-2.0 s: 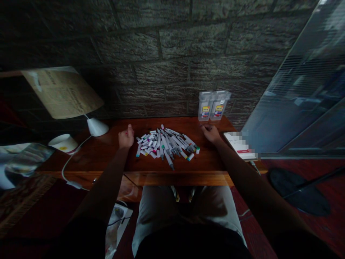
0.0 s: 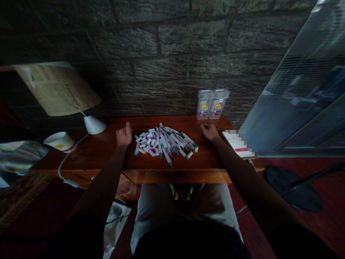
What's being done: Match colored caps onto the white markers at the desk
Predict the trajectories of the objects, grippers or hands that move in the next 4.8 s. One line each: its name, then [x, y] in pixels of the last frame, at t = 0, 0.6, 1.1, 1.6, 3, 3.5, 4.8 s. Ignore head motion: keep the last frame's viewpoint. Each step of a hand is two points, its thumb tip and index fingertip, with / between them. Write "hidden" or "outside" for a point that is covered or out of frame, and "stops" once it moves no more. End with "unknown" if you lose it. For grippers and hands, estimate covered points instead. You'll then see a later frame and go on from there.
white marker: [168, 158] [168, 158] [170, 163] [174, 159] [122, 134] [122, 134] hidden
white marker: hidden hidden hidden hidden [165, 157] [160, 148] [134, 132]
left hand: [128, 123]/[131, 134] [144, 127]/[143, 129] [172, 160]/[176, 161] [172, 160]/[177, 160] [167, 155]/[160, 157] [159, 153]/[155, 157] unknown
right hand: [198, 123]/[204, 131] [197, 124]/[203, 132] [189, 130]/[191, 135] [190, 129]/[193, 136] [189, 129]/[192, 136] [190, 129]/[193, 136] [181, 121]/[185, 128]

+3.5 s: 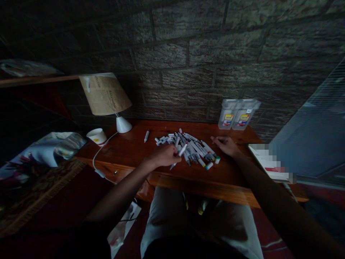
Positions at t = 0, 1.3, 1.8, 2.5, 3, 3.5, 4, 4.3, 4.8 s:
white marker: [147, 136] hidden [153, 129] [149, 128] hidden hidden hidden [149, 128] [148, 130]
white marker: [180, 154] [155, 135] [154, 134] [153, 127] [149, 128] [150, 129] [151, 128] [152, 128] [150, 131]
right hand: [212, 138]/[214, 146] [202, 129]/[205, 136] [202, 128]/[205, 136] [203, 129]/[204, 136] [202, 128]/[203, 135] [203, 130]/[204, 136] [204, 131]/[206, 137] [203, 131]/[205, 137] [202, 132]/[203, 136]

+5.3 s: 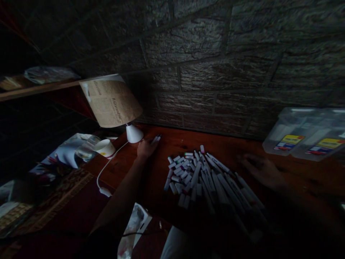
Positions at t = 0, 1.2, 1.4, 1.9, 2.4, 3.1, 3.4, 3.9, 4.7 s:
white marker: hidden hidden hidden hidden hidden [198, 156] [199, 164] [164, 146] [159, 137]
left hand: [158, 142]/[155, 139] [158, 142]/[155, 140] [158, 142]/[155, 140] [158, 142]/[155, 139] [158, 142]/[155, 140] [197, 159]/[188, 164] [199, 170]/[194, 170] [168, 141]/[163, 143] [159, 139]/[155, 139]

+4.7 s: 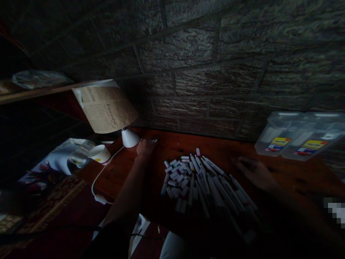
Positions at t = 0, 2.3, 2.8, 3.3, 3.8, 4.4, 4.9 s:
white marker: hidden hidden [212, 165] [212, 165] [212, 165] [216, 160] [202, 146]
right hand: [232, 161]/[232, 166] [231, 162]/[234, 167] [232, 160]/[232, 166] [231, 160]/[232, 167] [223, 162]/[221, 166] [224, 164]/[220, 163] [243, 150]/[227, 152]

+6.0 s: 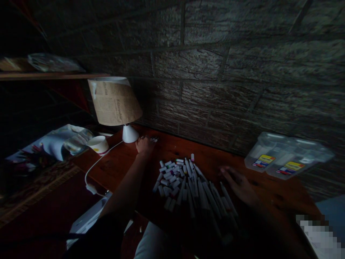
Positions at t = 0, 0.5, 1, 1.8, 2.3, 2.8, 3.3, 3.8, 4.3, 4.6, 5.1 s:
white marker: [154, 141] [152, 140] [148, 139] [146, 139] [147, 139] [146, 139] [143, 143] stops
left hand: [155, 141]/[150, 141] [153, 141]/[149, 142] [146, 141]/[146, 138] [145, 140]/[144, 139] [145, 142]/[145, 140] [143, 142]/[145, 140] [164, 141]/[165, 141] [163, 143]/[156, 141] stops

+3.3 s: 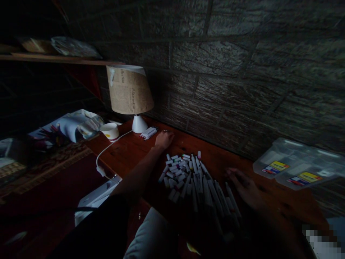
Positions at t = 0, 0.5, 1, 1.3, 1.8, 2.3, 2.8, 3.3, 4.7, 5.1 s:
white marker: hidden hidden hidden hidden hidden [214, 193] [214, 194] [224, 170] [160, 132] [157, 131]
left hand: [172, 135]/[173, 135] [170, 137]/[163, 134] [170, 137]/[163, 132] [170, 137]/[163, 132] [171, 136]/[163, 132] [170, 136]/[160, 130] [171, 137]/[162, 131] [192, 142]/[191, 146] [159, 132]/[156, 134] [154, 132]/[153, 133]
right hand: [228, 172]/[225, 170] [228, 172]/[225, 170] [228, 172]/[224, 170] [228, 172]/[224, 170] [228, 171]/[225, 171] [218, 178]/[218, 182] [212, 183]/[211, 186] [233, 168]/[227, 172] [231, 173]/[226, 173] [232, 172]/[227, 173]

